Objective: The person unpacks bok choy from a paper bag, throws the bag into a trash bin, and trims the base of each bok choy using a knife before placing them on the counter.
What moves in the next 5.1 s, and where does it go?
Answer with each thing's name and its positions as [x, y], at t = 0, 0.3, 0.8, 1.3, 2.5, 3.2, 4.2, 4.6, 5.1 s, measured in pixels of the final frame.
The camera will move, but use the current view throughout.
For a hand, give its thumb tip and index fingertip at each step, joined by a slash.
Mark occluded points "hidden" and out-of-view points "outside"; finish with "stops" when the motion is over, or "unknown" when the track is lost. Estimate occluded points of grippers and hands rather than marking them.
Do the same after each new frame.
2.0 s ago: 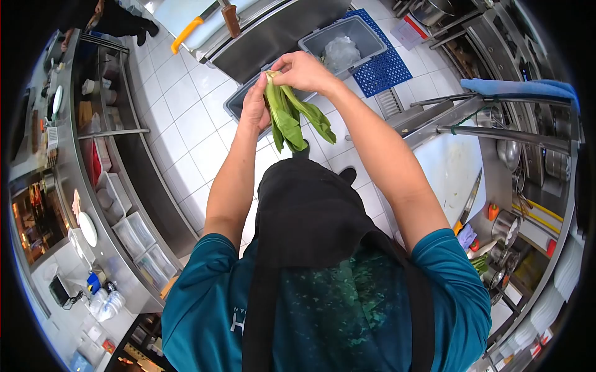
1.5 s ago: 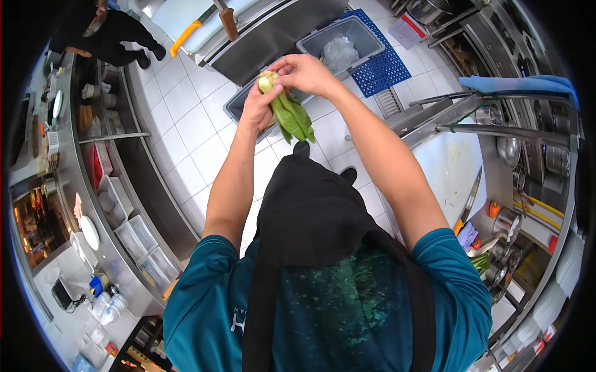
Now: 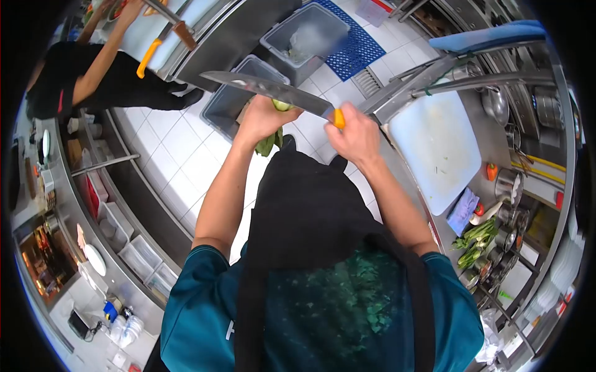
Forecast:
large knife with yellow handle: [291, 95] [230, 108] [227, 95] [201, 93] [413, 143] [463, 236] [475, 218] [468, 209] [479, 224]
large leafy bok choy: [273, 123] [252, 125] [227, 107] [207, 112] [237, 100] [469, 163] [468, 158] [467, 156] [463, 153]
left hand: [300, 109]/[293, 91] [273, 113]/[263, 98] [245, 104]/[232, 94] [238, 98]/[226, 86] [261, 99]/[262, 73] [448, 172]/[466, 165] unknown
right hand: [331, 119]/[343, 115] [280, 112]/[293, 105] [267, 95]/[277, 88] [247, 100]/[258, 94] [394, 156]/[404, 157] [430, 237]/[433, 236] [433, 224]/[438, 223] [433, 216]/[435, 214] [444, 228]/[444, 229]

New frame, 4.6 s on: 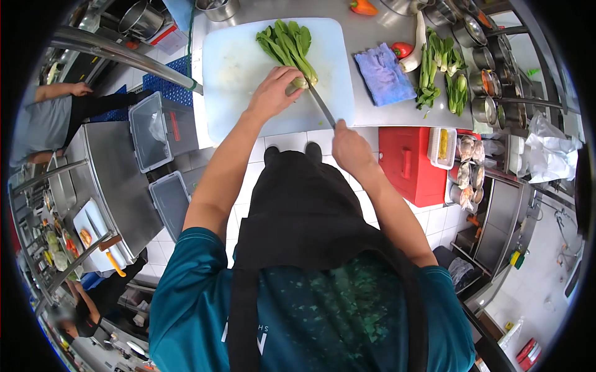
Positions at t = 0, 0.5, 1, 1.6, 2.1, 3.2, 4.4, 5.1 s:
large knife with yellow handle: [325, 111] [348, 109] [323, 125] [318, 119] [361, 125] [354, 95] [398, 139] [418, 121]
large leafy bok choy: [290, 52] [283, 56] [284, 54] [283, 54] [282, 50] [282, 52] [384, 37] [410, 18]
left hand: [300, 88]/[301, 73] [289, 95]/[289, 82] [289, 95]/[291, 82] [291, 94]/[290, 82] [306, 76]/[308, 61] [319, 75]/[330, 58] [416, 50]/[424, 35] [457, 28]/[453, 19]
right hand: [341, 136]/[343, 130] [360, 135]/[365, 134] [343, 160]/[347, 149] [337, 148]/[339, 142] [384, 161]/[387, 154] [377, 118]/[378, 110] [408, 171]/[406, 171] [429, 146]/[426, 143]

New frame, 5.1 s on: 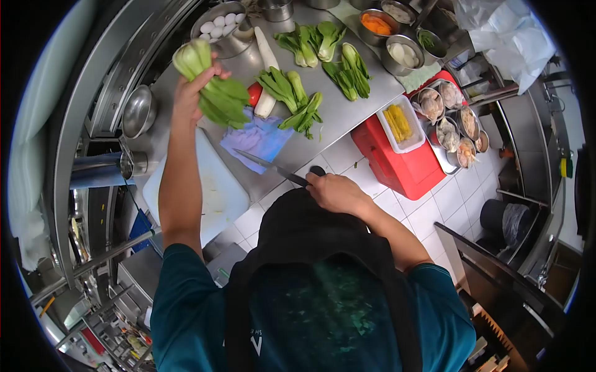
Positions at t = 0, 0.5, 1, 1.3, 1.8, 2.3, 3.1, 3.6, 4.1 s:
large knife with yellow handle: [282, 172] [287, 171] [313, 173] [298, 173] [230, 194] [199, 229] [173, 289] [188, 322] [192, 322]
large leafy bok choy: [210, 82] [274, 17] [310, 32] stops
slender bok choy: [356, 67] [356, 67] [356, 67] [369, 56] [170, 228] [168, 245] [201, 302] [196, 314] [190, 319]
left hand: [211, 65]/[216, 48] [289, 39]/[311, 35] [336, 46]/[352, 49] [361, 57]/[370, 49] [166, 218]/[168, 211] [173, 235]/[164, 234] [187, 302]/[190, 296] [185, 314]/[186, 309] [188, 321]/[187, 320]
right hand: [311, 187]/[314, 180] [313, 182]/[316, 176] [329, 181]/[329, 177] [317, 184]/[318, 179] [254, 208]/[258, 200] [216, 242]/[221, 235] [177, 284]/[178, 278] [179, 310]/[177, 307] [181, 309]/[179, 306]

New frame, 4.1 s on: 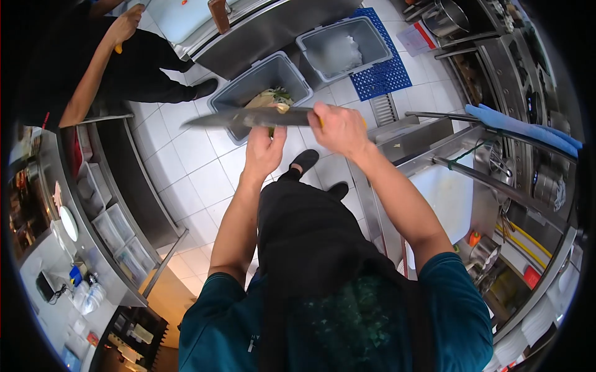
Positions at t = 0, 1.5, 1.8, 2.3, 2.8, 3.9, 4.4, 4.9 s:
large knife with yellow handle: [270, 116] [273, 119] [290, 112] [362, 125] [427, 248] [425, 263] [425, 264] [425, 258]
slender bok choy: [278, 113] [281, 110] [274, 127] [293, 138] [431, 202] [450, 222] stops
left hand: [285, 122]/[277, 105] [298, 121]/[288, 106] [297, 118]/[285, 105] [320, 133]/[351, 107] [432, 210]/[448, 207] [433, 236]/[442, 234] stops
right hand: [315, 112]/[324, 112] [318, 124]/[326, 126] [333, 126]/[341, 128] [385, 151]/[391, 149] [415, 268]/[414, 269] [408, 282]/[409, 282] [409, 287]/[411, 285] [412, 279]/[415, 276]

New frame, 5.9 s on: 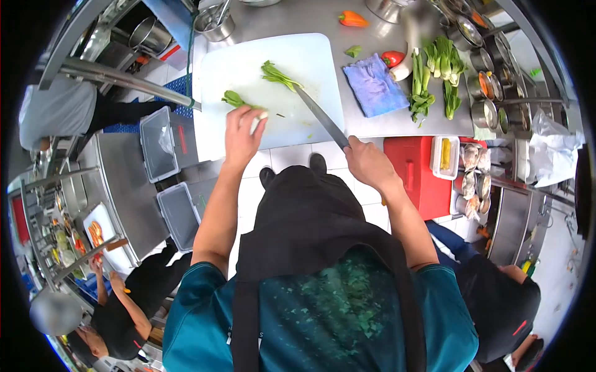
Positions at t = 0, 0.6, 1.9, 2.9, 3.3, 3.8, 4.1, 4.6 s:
large knife with yellow handle: [327, 123] [349, 146] [352, 147] [348, 139] [326, 114] [282, 83] stops
slender bok choy: [256, 96] [378, 61] [471, 77] [457, 63] [457, 63] hidden hidden hidden
small bok choy: [451, 100] [451, 100] [476, 87] [462, 74] [462, 74] hidden hidden hidden
bok choy with pale bulb: [422, 77] [422, 77] [422, 77] [414, 22] [272, 47] [150, 153] [134, 235] [149, 254]
left hand: [265, 117]/[262, 108] [399, 73]/[405, 59] [487, 85]/[491, 85] [417, 28]/[416, 32] [280, 54]/[286, 47] [166, 148]/[168, 141] [133, 223]/[128, 220] [146, 246]/[150, 241]
right hand: [349, 148]/[357, 147] [373, 184]/[370, 174] [380, 173]/[374, 167] [374, 167]/[372, 161] [334, 143]/[342, 135] [169, 148]/[174, 135] [137, 189]/[139, 186] [136, 240]/[137, 237]

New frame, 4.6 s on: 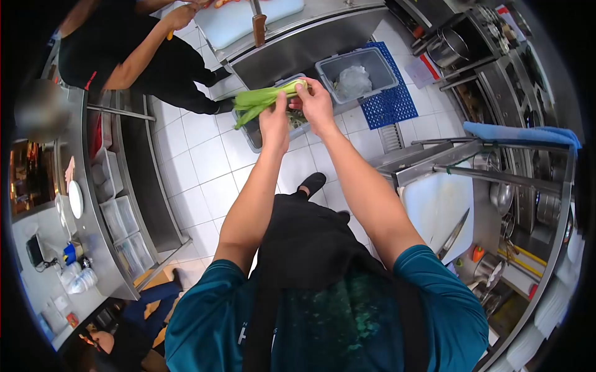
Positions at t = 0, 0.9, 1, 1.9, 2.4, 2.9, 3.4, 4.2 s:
large knife with yellow handle: [451, 240] [451, 240] [451, 240] [444, 247] [368, 131] [282, 111] [288, 79] [285, 79]
bok choy with pale bulb: [268, 98] [257, 86] [260, 86] [290, 105] [314, 114] [302, 103] [281, 106] [279, 101]
left hand: [285, 95]/[289, 99] [254, 54]/[271, 63] [256, 55]/[273, 62] [303, 79]/[307, 84] [323, 113]/[324, 111] [308, 115]/[307, 101] [294, 104]/[287, 93] [293, 100]/[282, 90]
right hand: [297, 81]/[295, 78] [279, 54]/[279, 42] [292, 63]/[296, 45] [430, 266]/[443, 264] [381, 158]/[386, 163] [320, 111]/[329, 113] [317, 101]/[326, 105] [318, 102]/[328, 105]

